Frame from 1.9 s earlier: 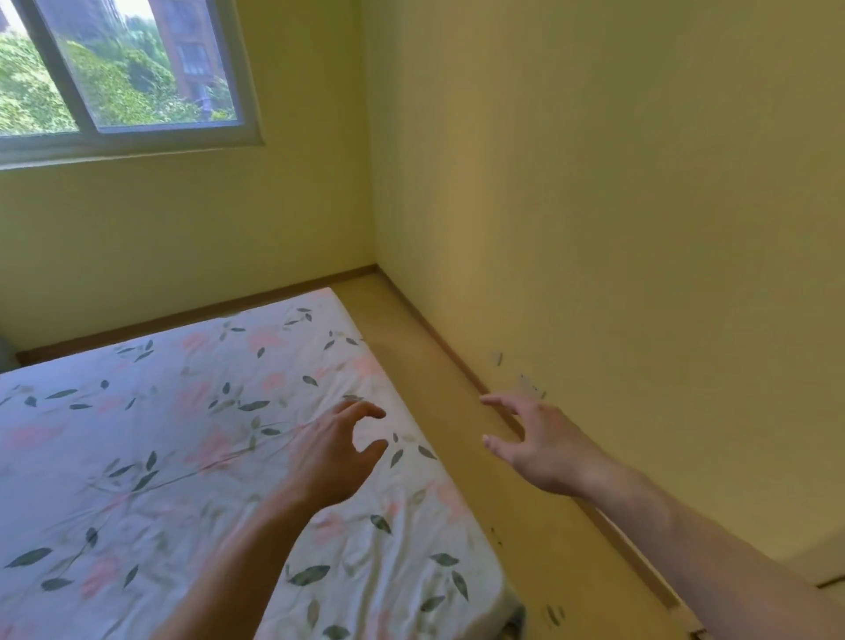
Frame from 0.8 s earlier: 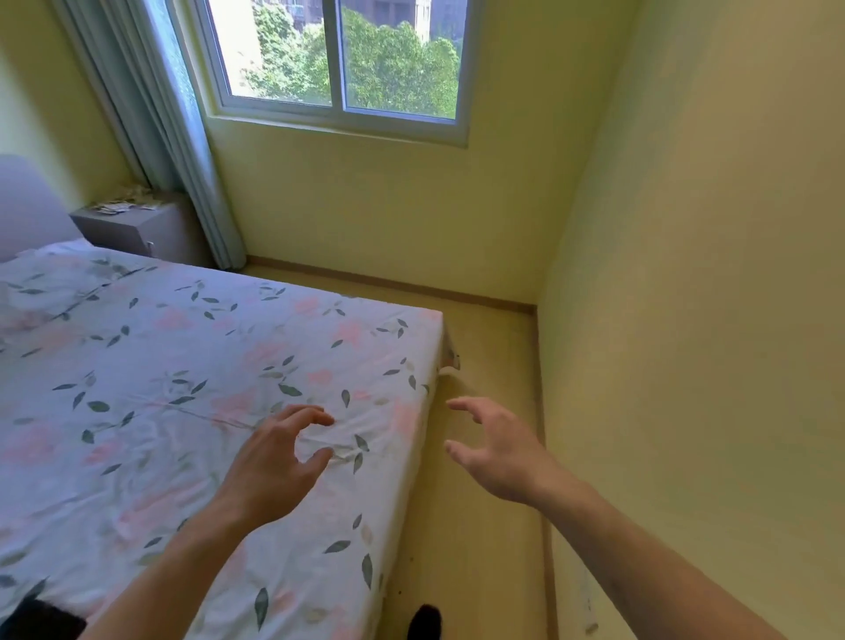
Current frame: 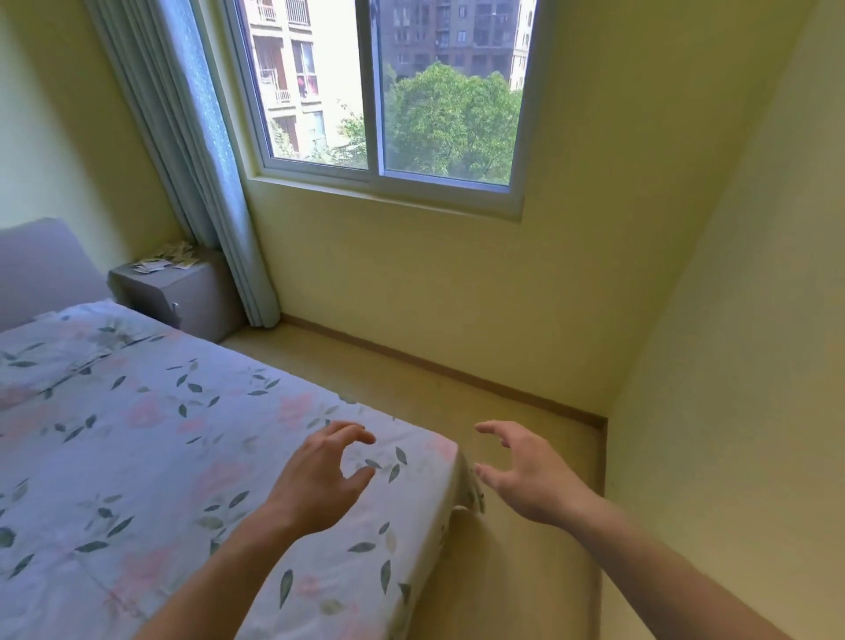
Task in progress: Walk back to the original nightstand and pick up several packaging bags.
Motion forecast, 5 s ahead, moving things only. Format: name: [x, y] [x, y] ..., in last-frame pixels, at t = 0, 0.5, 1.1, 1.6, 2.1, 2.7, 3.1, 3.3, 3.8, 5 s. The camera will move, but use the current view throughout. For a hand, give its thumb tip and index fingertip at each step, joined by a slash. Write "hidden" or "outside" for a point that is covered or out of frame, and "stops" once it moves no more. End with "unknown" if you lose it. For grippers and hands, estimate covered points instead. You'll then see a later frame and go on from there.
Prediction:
bunch of white and yellow packets: hidden hidden hidden hidden hidden hidden hidden hidden [147, 204] [150, 241]
left hand: [373, 466]/[375, 441] [384, 356]/[376, 341] [441, 250]/[436, 244] [379, 251]/[370, 247] [300, 219]/[292, 215] [239, 202]/[233, 199] [188, 208]/[181, 205] [168, 207]/[163, 203] [157, 214]/[152, 216] [152, 254]/[146, 258]
right hand: [473, 465]/[474, 423] [457, 316]/[448, 297] [472, 235]/[464, 226] [402, 224]/[389, 221] [327, 204]/[317, 200] [264, 193]/[256, 193] [212, 197]/[203, 197] [200, 201]/[195, 201] [180, 212]/[179, 215] [186, 253]/[186, 250]

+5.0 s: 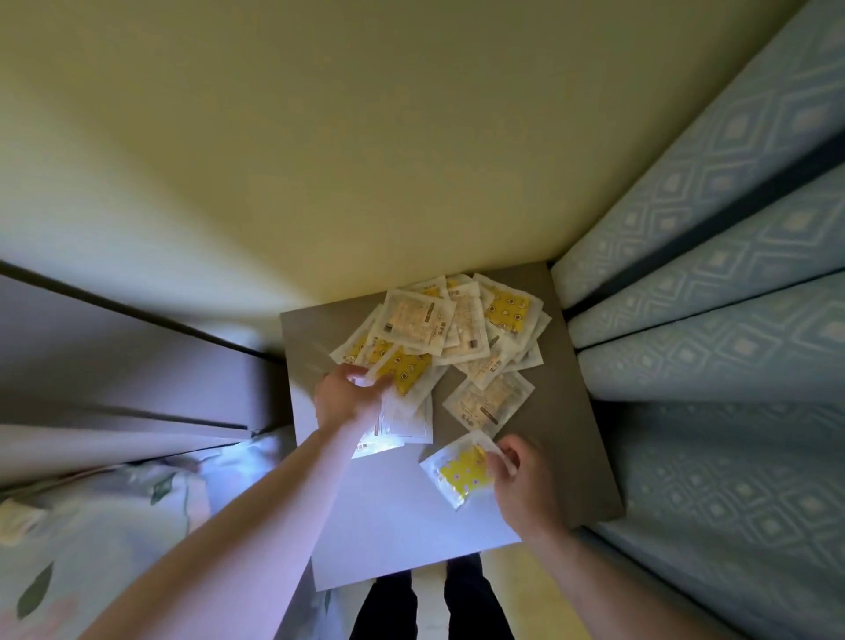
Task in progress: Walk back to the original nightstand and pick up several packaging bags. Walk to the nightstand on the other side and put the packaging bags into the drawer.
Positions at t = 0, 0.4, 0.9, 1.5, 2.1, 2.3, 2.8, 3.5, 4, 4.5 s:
bunch of white and yellow packets: [463, 470] [518, 341] [510, 336] [524, 382] [483, 429] [479, 428] [527, 532] outside hidden hidden
bunch of white and yellow packets: [405, 372] [395, 376] [393, 381] [412, 451] [409, 453] [405, 449] [397, 575] hidden hidden hidden
left hand: [395, 369]/[371, 370] [372, 378]/[364, 383] [365, 382]/[360, 386] [381, 451]/[378, 447] [382, 447]/[376, 453] [375, 430]/[368, 441] [380, 524]/[374, 552] outside unknown
right hand: [491, 454]/[494, 462] [546, 332]/[547, 328] [538, 322]/[536, 322] [552, 376]/[553, 373] [498, 427]/[507, 425] [493, 427]/[495, 432] [554, 533]/[557, 553] outside unknown

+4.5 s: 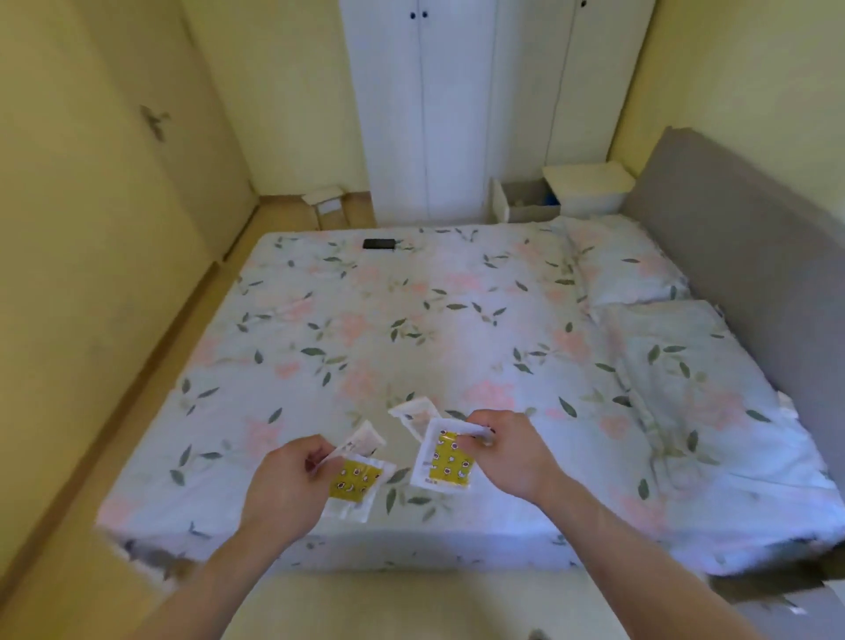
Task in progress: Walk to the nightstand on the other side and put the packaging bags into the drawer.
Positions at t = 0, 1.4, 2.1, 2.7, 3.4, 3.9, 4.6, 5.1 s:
bunch of white and yellow packets: [446, 455] outside [8, 266] [114, 176] [188, 129] [241, 108] [300, 103] [363, 105]
bunch of white and yellow packets: [354, 479] outside outside [16, 131] [131, 85] [198, 66] [279, 66] [349, 68]
left hand: [335, 459]/[329, 475] outside outside [48, 154]/[53, 156] [160, 107]/[156, 106] [217, 85]/[216, 85] [299, 82]/[295, 83] [367, 82]/[365, 84]
right hand: [468, 438]/[477, 455] outside outside/[4, 246] [112, 160]/[106, 162] [188, 117]/[180, 115] [240, 97]/[237, 98] [304, 93]/[300, 94] [369, 97]/[364, 98]

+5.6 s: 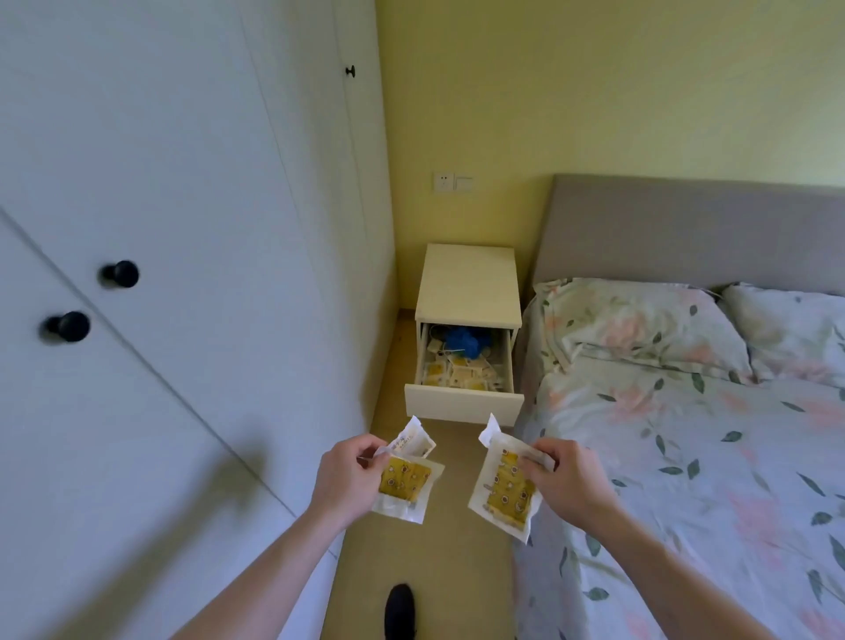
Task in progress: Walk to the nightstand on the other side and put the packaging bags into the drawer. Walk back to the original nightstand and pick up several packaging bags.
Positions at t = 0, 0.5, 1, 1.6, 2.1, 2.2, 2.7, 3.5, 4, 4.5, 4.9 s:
bunch of white and yellow packets: [508, 484] [527, 360] [536, 312] [521, 315] [493, 316] [481, 316] [478, 312] hidden hidden hidden hidden
bunch of white and yellow packets: [404, 480] [442, 343] [471, 299] [466, 283] [462, 272] [462, 272] [462, 272] hidden hidden hidden hidden
left hand: [390, 445]/[393, 451] [436, 341]/[440, 342] [457, 321]/[448, 314] [450, 310]/[443, 299] [435, 317]/[435, 311] [429, 313]/[427, 306] [430, 312]/[432, 303] [547, 317]/[567, 303] [727, 541]/[788, 539] outside unknown
right hand: [521, 456]/[526, 472] [540, 342]/[534, 345] [545, 300]/[544, 301] [532, 309]/[529, 306] [505, 307]/[499, 312] [494, 307]/[490, 314] [490, 318]/[497, 322] [594, 345]/[627, 335] outside unknown

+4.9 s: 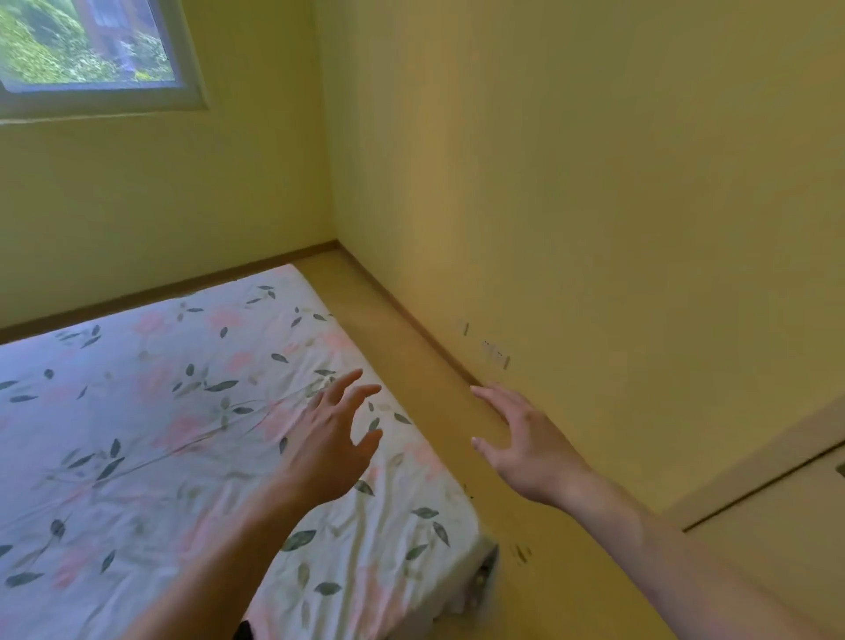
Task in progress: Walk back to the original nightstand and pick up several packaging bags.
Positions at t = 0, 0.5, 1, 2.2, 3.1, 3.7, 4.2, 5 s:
left hand: [380, 428]/[379, 385] [483, 347]/[468, 319] [452, 279]/[434, 259] [295, 151]/[280, 142] [213, 124]/[198, 121] [126, 131]/[106, 130] outside outside
right hand: [470, 435]/[470, 384] [559, 335]/[547, 305] [495, 251]/[479, 229] [313, 134]/[298, 121] [230, 107]/[216, 99] [121, 104]/[97, 97] outside outside

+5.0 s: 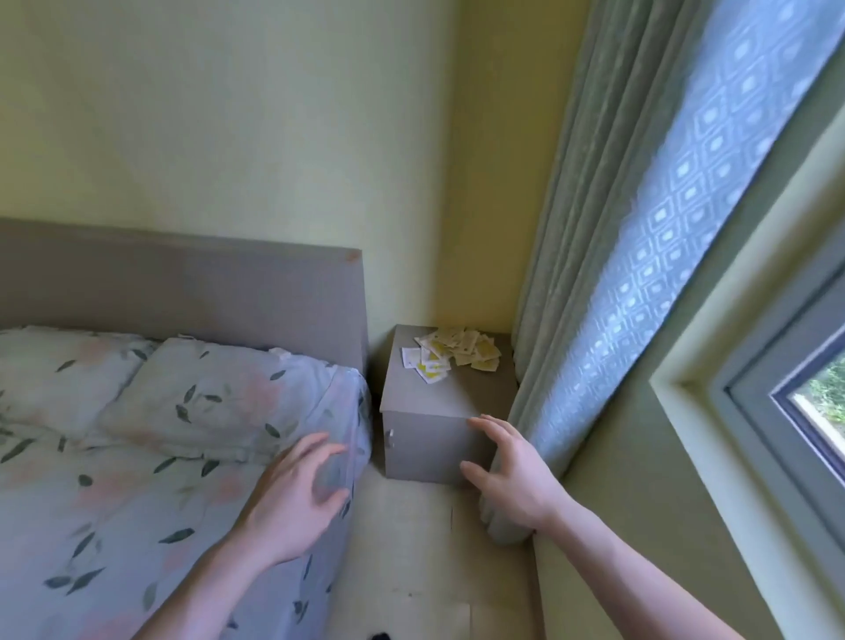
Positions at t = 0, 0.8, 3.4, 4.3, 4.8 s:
bunch of white and yellow packets: [412, 358] [412, 358] [398, 371] [409, 338] [392, 352]
bunch of white and yellow packets: hidden [445, 305] [432, 348] [461, 321] [442, 334]
left hand: [344, 488]/[344, 450] [426, 326]/[422, 318] [383, 372]/[384, 374] [399, 344]/[397, 342] [380, 360]/[378, 361]
right hand: [465, 466]/[471, 420] [482, 323]/[485, 314] [434, 355]/[433, 356] [468, 334]/[470, 335] [448, 340]/[452, 346]

